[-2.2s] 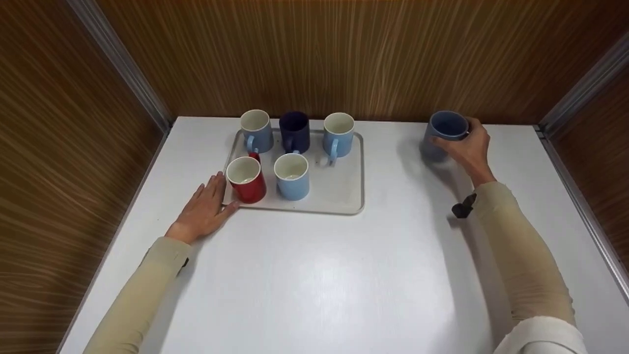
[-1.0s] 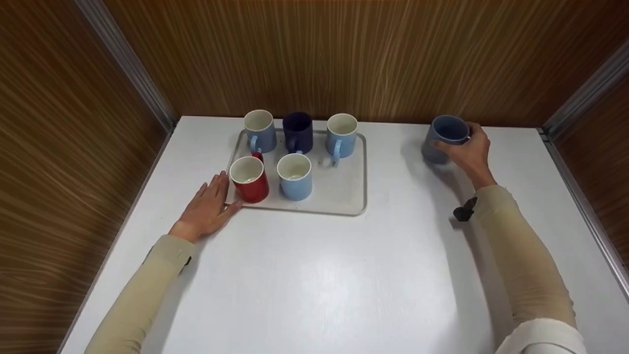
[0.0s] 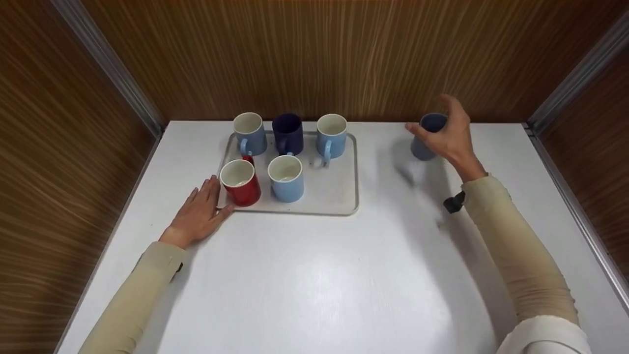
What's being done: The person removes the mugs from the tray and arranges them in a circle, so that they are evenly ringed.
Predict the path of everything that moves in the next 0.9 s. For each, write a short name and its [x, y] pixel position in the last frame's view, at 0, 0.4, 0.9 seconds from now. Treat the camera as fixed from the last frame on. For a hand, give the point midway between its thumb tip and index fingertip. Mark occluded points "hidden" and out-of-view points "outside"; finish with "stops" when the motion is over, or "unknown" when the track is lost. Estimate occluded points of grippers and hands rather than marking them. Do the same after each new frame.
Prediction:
right hand: [429, 109] [379, 123] [325, 156]

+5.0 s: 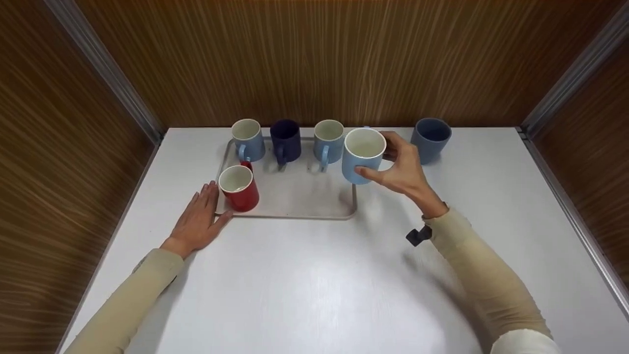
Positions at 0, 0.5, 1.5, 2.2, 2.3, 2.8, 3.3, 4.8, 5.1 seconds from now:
light blue mug with white interior: [364, 155] [399, 145] [470, 132] [478, 141] [475, 144] [464, 156] [460, 159] [454, 161] [454, 161]
right hand: [370, 150] [405, 139] [478, 127] [489, 134] [486, 136] [474, 147] [469, 151] [429, 124] [386, 130]

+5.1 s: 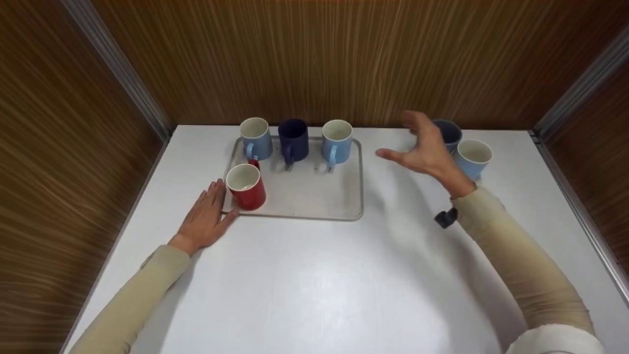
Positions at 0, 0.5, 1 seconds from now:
right hand: [395, 132] [336, 141] [298, 153]

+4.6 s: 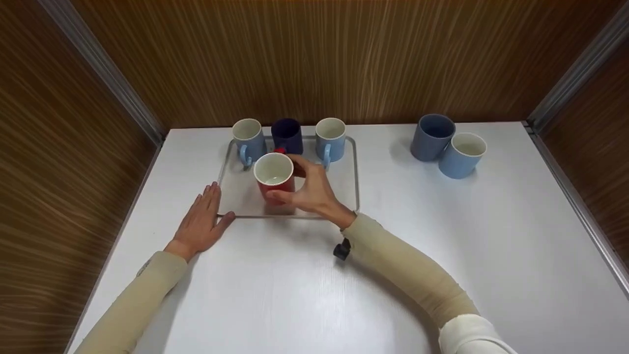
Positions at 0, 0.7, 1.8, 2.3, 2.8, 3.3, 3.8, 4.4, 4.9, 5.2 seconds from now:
red mug with white interior: [275, 178] [337, 172] [421, 173] [452, 179] [473, 182] [479, 185] [475, 185] [471, 182] stops
right hand: [278, 173] [341, 165] [428, 166] [461, 171] [485, 174] [494, 175] [488, 177] [483, 173] [481, 171] [486, 159]

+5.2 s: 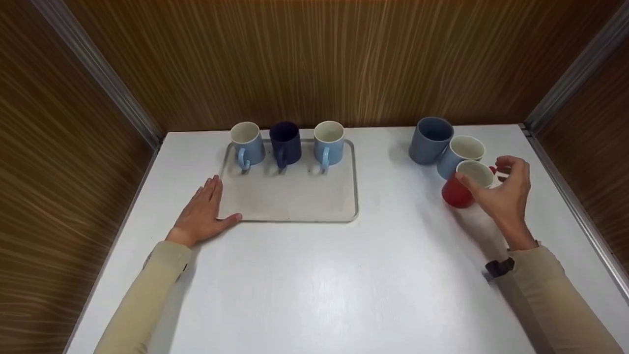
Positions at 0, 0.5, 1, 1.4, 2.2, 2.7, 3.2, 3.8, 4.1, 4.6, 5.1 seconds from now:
light blue mug with white interior: [329, 143] [329, 143] [329, 143] [329, 143] [328, 141] [330, 141] [333, 138] [356, 136] [368, 139] [380, 148] [392, 154]
right hand: [484, 163] [435, 145] [362, 145] [331, 155] [328, 158] [329, 158] [341, 153] [366, 150] [381, 154] [400, 162] [414, 166]

